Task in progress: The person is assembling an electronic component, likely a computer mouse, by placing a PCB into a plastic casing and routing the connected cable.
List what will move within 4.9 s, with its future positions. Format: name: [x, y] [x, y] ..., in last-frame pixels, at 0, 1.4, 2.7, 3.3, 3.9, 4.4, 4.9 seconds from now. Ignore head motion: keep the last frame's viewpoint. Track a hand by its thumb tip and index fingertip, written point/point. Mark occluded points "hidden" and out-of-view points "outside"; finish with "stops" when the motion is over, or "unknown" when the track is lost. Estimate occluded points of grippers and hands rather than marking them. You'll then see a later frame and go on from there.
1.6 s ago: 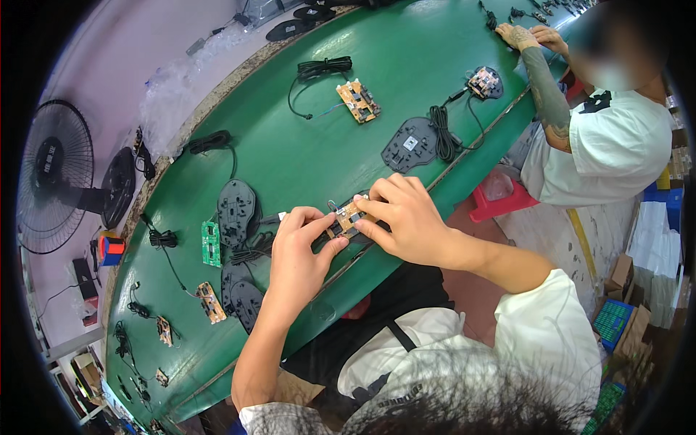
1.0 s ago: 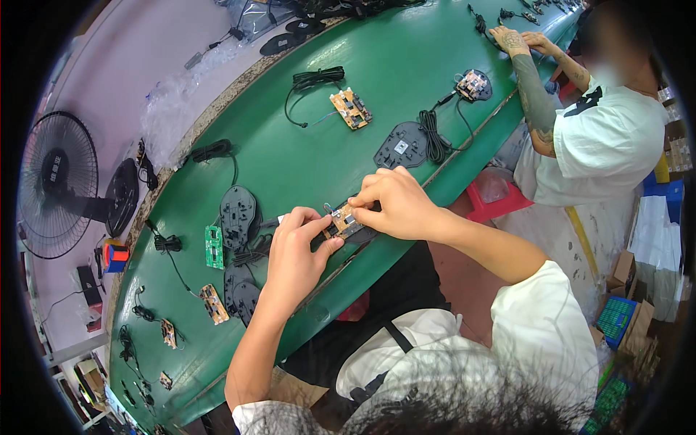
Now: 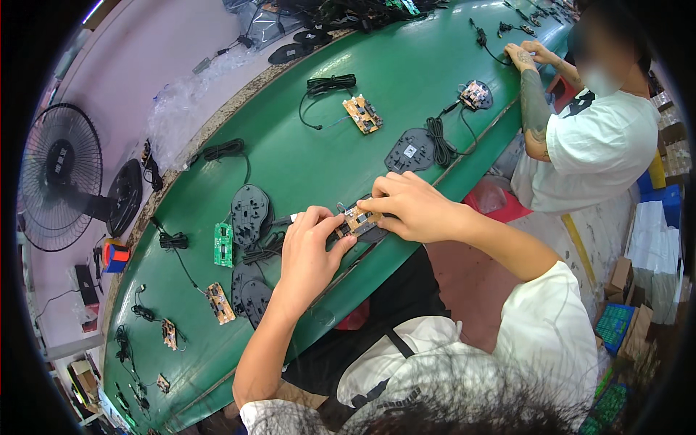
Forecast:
orange circuit board with black USB cable: [359, 220] [349, 215] [361, 195] stops
black plastic mouse base: [370, 231] [359, 222] [379, 202] stops
black plastic mouse base: [249, 214] [249, 214] [264, 197] [286, 305] [270, 303] stops
black plastic mouse base: [246, 282] [202, 236] [207, 266] [207, 266] [209, 255] [236, 328] [236, 328]
black plastic mouse base: [257, 304] [257, 304] [251, 305] [203, 335] stops
left hand: [351, 242]/[340, 217] [234, 262]/[222, 252] [265, 322]/[245, 300] [220, 318]/[211, 307] [197, 260]/[189, 248] [241, 285]/[225, 274] [278, 311]/[258, 283]
right hand: [380, 224]/[362, 208] [369, 215]/[357, 191] [287, 184]/[293, 175] [293, 272]/[287, 248] [222, 221]/[218, 210] [209, 156]/[206, 150] [236, 67]/[238, 66]

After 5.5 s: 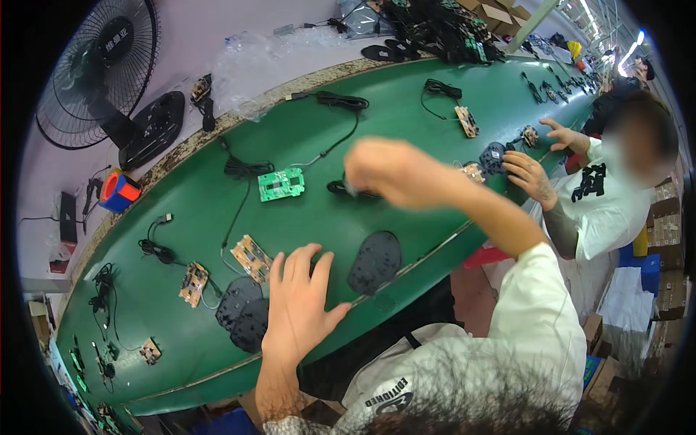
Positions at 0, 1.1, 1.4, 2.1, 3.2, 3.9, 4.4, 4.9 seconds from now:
black plastic mouse base: [239, 301] [239, 301] [239, 301] [239, 301] [249, 297] [229, 311] stops
small clear sensor lens: [350, 185] [388, 253] stops
small clear sensor lens: hidden hidden [352, 45] [310, 181] [318, 273] [326, 272] stops
left hand: [342, 300]/[334, 260] [368, 285]/[358, 252] [356, 296]/[337, 249] [335, 294]/[323, 256] [279, 299]/[253, 276] [301, 302]/[286, 282] [341, 298]/[327, 267] unknown
right hand: [360, 177]/[358, 172] [355, 110]/[359, 107] [352, 53]/[350, 50] [328, 179]/[316, 174] [326, 273]/[324, 266] [315, 247]/[311, 235] [389, 69]/[393, 63] [389, 58]/[389, 50]

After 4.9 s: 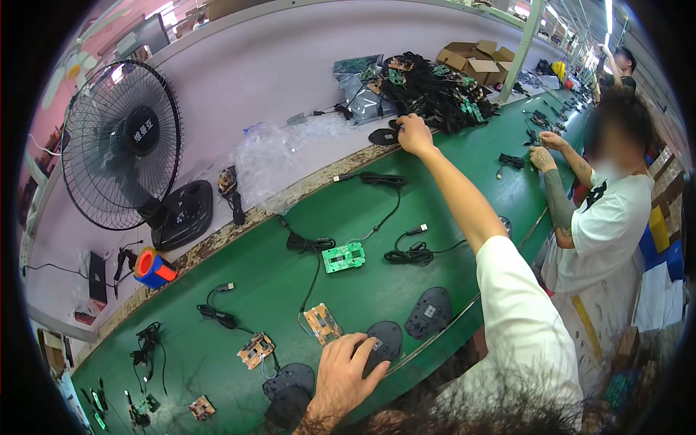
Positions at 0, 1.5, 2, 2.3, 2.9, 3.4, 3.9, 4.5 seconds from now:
orange circuit board with black USB cable: [323, 324] [323, 324] [323, 313] [340, 304] [329, 342] [385, 351] [387, 352] [351, 309]
right hand: [398, 130]/[397, 123] [311, 242]/[304, 222] [322, 206]/[318, 168] [405, 274]/[397, 190] [315, 277]/[301, 253] [419, 356]/[412, 343] [415, 356]/[407, 342] [359, 295]/[352, 291]

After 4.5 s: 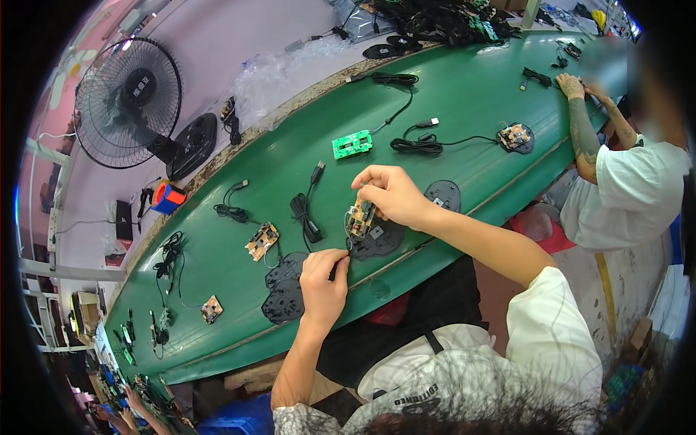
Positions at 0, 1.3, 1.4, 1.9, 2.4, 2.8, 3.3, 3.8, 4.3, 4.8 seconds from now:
orange circuit board with black USB cable: [360, 216] [379, 215] [376, 215] [386, 222] [384, 215] [373, 208] [383, 205] [381, 201] [383, 204] [375, 210]
left hand: [345, 258]/[343, 253] [350, 250]/[351, 240] [350, 251]/[352, 240] [352, 248]/[353, 237] [353, 246]/[358, 236] stops
right hand: [357, 193]/[353, 191] [371, 184]/[374, 191] [368, 183]/[372, 189] [381, 192]/[384, 195] [378, 183]/[382, 187] [363, 177]/[369, 180] [383, 204]/[375, 185] [391, 237]/[395, 232] [402, 230]/[368, 202] [386, 227]/[380, 203]

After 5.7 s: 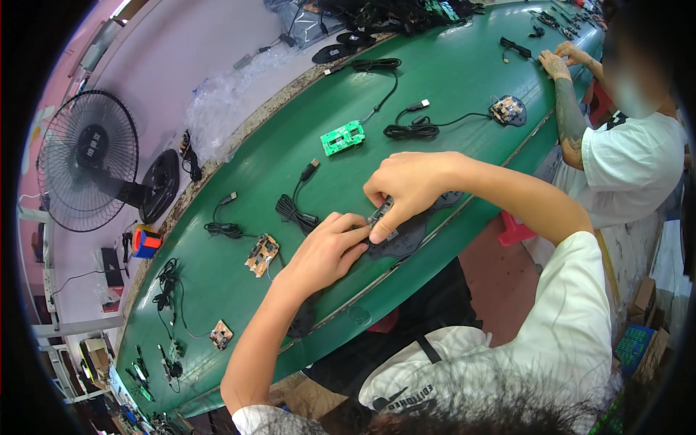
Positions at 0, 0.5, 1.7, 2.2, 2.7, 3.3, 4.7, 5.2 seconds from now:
orange circuit board with black USB cable: [381, 215] [394, 236] [379, 235] [377, 237] [381, 234] [382, 236] [352, 235] [350, 232]
black plastic mouse base: [398, 238] [386, 245] [383, 244] [375, 246] [391, 244] [391, 247] hidden hidden
left hand: [364, 249]/[372, 230] [366, 248]/[376, 228] [366, 245]/[366, 228] [379, 254]/[370, 224] stops
right hand: [387, 246]/[393, 203] [401, 249]/[389, 226] [393, 247]/[387, 233] [393, 248]/[385, 234] [407, 234]/[394, 217] [404, 238]/[388, 219] [370, 234]/[360, 217] [363, 223]/[358, 210]

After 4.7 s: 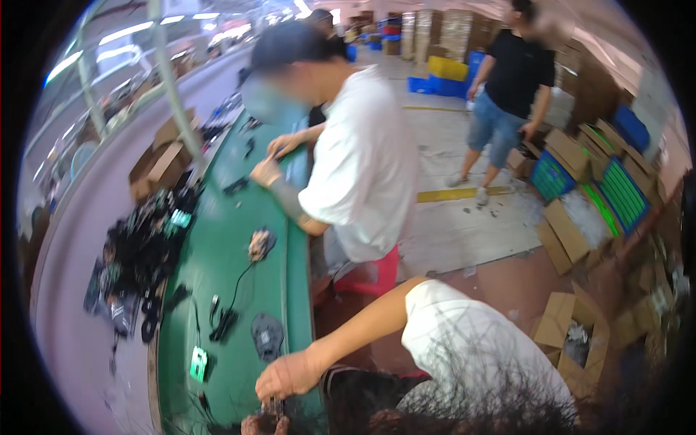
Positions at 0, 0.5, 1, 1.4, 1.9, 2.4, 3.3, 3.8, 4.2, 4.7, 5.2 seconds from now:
orange circuit board with black USB cable: [274, 410] [272, 409] [271, 409] [269, 408] [273, 396] [272, 397] [272, 397] [271, 397] [271, 400] [271, 411] [271, 411]
right hand: [282, 399]/[265, 396] [273, 396]/[261, 391] [271, 395]/[259, 389] [276, 401]/[266, 396] [289, 383]/[270, 382] [290, 378]/[272, 379] [277, 375]/[272, 371] [287, 377]/[271, 377] [285, 374]/[265, 374] [301, 400]/[286, 404] outside

